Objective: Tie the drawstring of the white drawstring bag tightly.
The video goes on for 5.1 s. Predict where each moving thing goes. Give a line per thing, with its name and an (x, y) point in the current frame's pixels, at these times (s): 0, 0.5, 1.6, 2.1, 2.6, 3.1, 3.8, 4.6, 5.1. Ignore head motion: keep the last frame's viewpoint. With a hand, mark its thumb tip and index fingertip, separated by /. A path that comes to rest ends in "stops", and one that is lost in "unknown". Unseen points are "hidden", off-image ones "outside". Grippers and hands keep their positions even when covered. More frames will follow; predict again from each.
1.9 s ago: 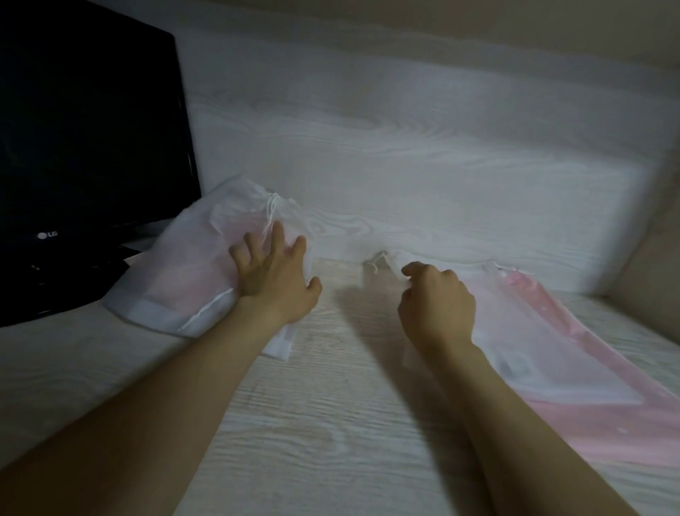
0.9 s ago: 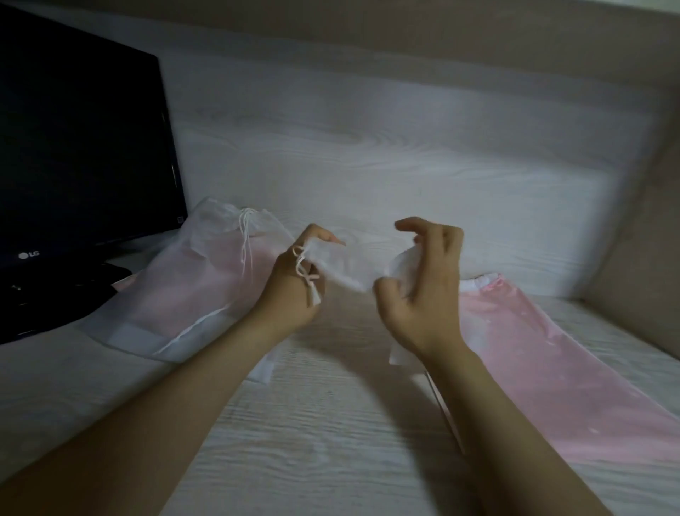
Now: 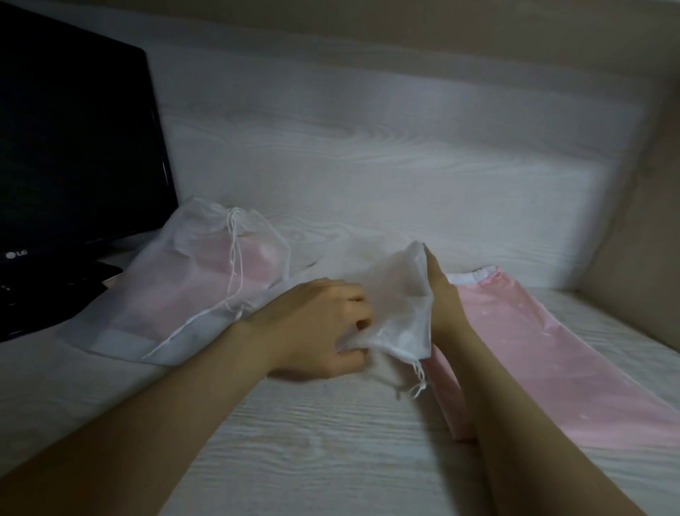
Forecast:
white mesh drawstring bag: (372, 293) (345, 267) (359, 244) (357, 251) (356, 249) (350, 269) (344, 272) (346, 275) (340, 284)
left hand: (368, 351)/(362, 333) (367, 303)/(356, 309) (291, 247)/(284, 254) (242, 249)/(246, 231) (245, 249)/(228, 236) (233, 254)/(244, 232) (284, 263)/(272, 281) (267, 257)/(260, 273) (291, 260)/(273, 289)
right hand: (420, 263)/(407, 258) (340, 284)/(371, 215) (433, 247)/(430, 247) (440, 246)/(437, 238) (490, 269)/(467, 263) (429, 289)/(415, 278) (395, 273)/(397, 262) (427, 295)/(414, 291) (344, 307)/(357, 345)

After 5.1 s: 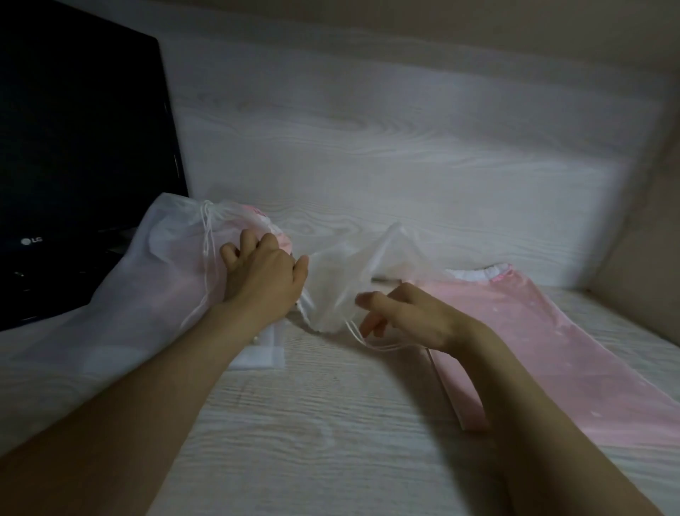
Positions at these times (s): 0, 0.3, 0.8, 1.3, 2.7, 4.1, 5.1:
white mesh drawstring bag: (351, 277) (355, 272) (361, 254) (366, 262) (365, 269) (369, 321) (359, 327)
left hand: (301, 253)/(282, 281) (301, 256)/(283, 277) (280, 240)/(270, 273) (274, 241)/(257, 259) (329, 286)/(324, 290) (348, 300)/(377, 288) (364, 261)/(381, 276)
right hand: (356, 299)/(368, 338) (357, 306)/(355, 321) (399, 247)/(416, 266) (456, 265)/(466, 274) (360, 304)/(386, 237) (421, 255)/(395, 252) (373, 287)/(376, 247)

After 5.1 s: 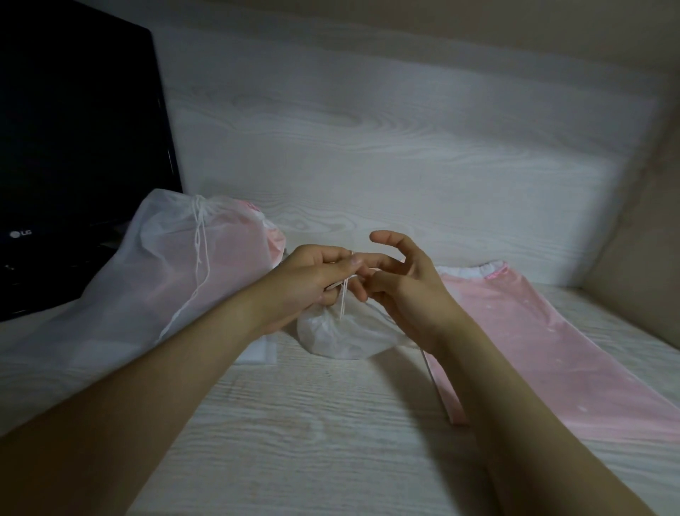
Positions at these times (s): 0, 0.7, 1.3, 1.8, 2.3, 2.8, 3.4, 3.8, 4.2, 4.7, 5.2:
white mesh drawstring bag: (351, 322) (349, 314) (346, 330) (348, 318) (353, 306) (353, 307) (357, 309) (355, 300) (352, 315) (351, 321) (352, 322)
left hand: (356, 257)/(373, 272) (342, 254)/(346, 264) (336, 261)/(349, 285) (332, 289)/(342, 270) (347, 265)/(354, 270) (279, 193)/(276, 217) (338, 281)/(320, 290) (328, 254)/(319, 270) (333, 240)/(329, 267) (342, 251)/(337, 274) (341, 264)/(345, 276)
right hand: (365, 282)/(369, 243) (400, 254)/(404, 268) (330, 280)/(348, 269) (362, 279)/(352, 287) (369, 264)/(360, 273) (374, 279)/(359, 284) (365, 281)/(357, 294) (370, 277)/(378, 297) (356, 291)/(366, 304) (360, 272)/(360, 288) (349, 266)/(352, 275)

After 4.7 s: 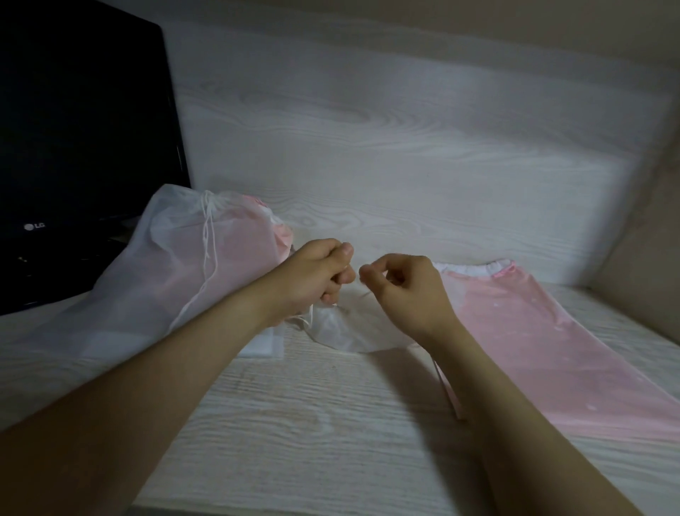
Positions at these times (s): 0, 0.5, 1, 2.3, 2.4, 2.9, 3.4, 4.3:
left hand: (349, 247)/(344, 269) (348, 260)/(352, 272) (364, 273)/(367, 275) (357, 281)/(361, 295) (356, 281)/(362, 293) (352, 278)/(356, 290) (348, 303)/(360, 298) (358, 276)/(363, 271)
right hand: (367, 268)/(367, 284) (357, 261)/(360, 271) (388, 259)/(387, 272) (396, 289)/(376, 277) (389, 279)/(372, 274) (348, 287)/(348, 286) (364, 287)/(345, 285) (372, 276)/(359, 280)

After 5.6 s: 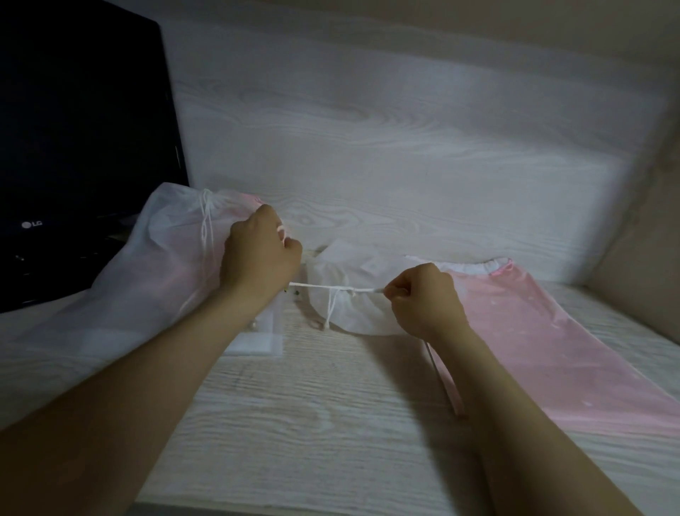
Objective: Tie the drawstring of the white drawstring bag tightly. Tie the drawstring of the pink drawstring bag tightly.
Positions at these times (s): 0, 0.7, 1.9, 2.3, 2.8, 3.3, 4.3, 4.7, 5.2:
white mesh drawstring bag: (361, 293) (361, 294) (349, 187) (215, 274) (165, 283) (152, 290) stops
pink drawstring bag: (532, 350) (532, 350) (532, 350) (532, 350) (532, 350) (499, 333) (378, 212) (375, 252) (390, 255)
left hand: (284, 237)/(275, 240) (318, 305)/(344, 255) (301, 96)/(289, 76) (207, 196)/(192, 158) (272, 283)/(241, 247) (285, 269)/(288, 255) (338, 257)/(298, 180) (318, 228)/(314, 180) (311, 282)/(318, 237)
right hand: (399, 296)/(389, 304) (388, 257)/(383, 262) (418, 241)/(409, 219) (284, 287)/(294, 243) (297, 299)/(287, 292) (395, 304)/(383, 285) (455, 239)/(444, 233) (384, 278)/(408, 236) (433, 231)/(446, 224)

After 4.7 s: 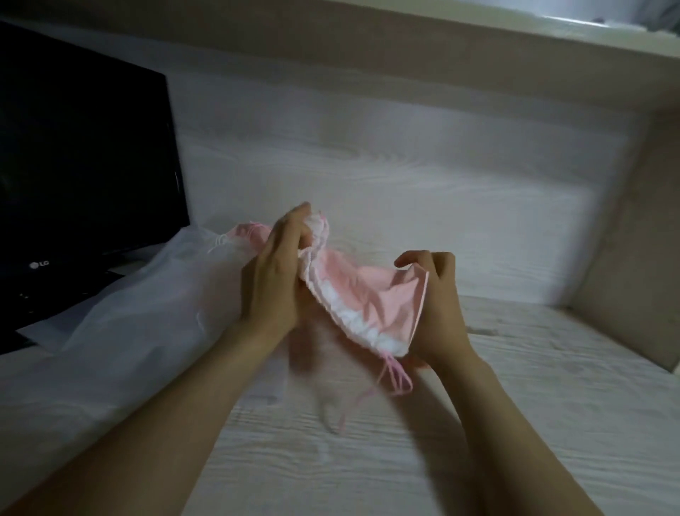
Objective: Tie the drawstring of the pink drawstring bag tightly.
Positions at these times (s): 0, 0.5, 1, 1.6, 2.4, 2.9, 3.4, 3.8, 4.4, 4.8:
pink drawstring bag: (367, 301) (380, 299) (384, 281) (378, 277) (374, 283) (368, 288) (368, 284) (369, 290) (374, 299) (381, 315)
left hand: (314, 264)/(310, 221) (308, 314)/(314, 272) (326, 312)/(323, 277) (314, 285)/(288, 264) (282, 267)/(287, 270) (247, 272)/(249, 255) (235, 255)/(240, 246) (287, 261)/(284, 263) (254, 267)/(249, 274) (272, 272)/(267, 283)
right hand: (377, 310)/(398, 270) (421, 265)/(433, 257) (415, 253)/(398, 260) (415, 274)/(414, 277) (450, 275)/(442, 260) (442, 294)/(438, 275) (451, 304)/(436, 281) (438, 284)/(440, 318) (464, 308)/(466, 306) (492, 287)/(472, 294)

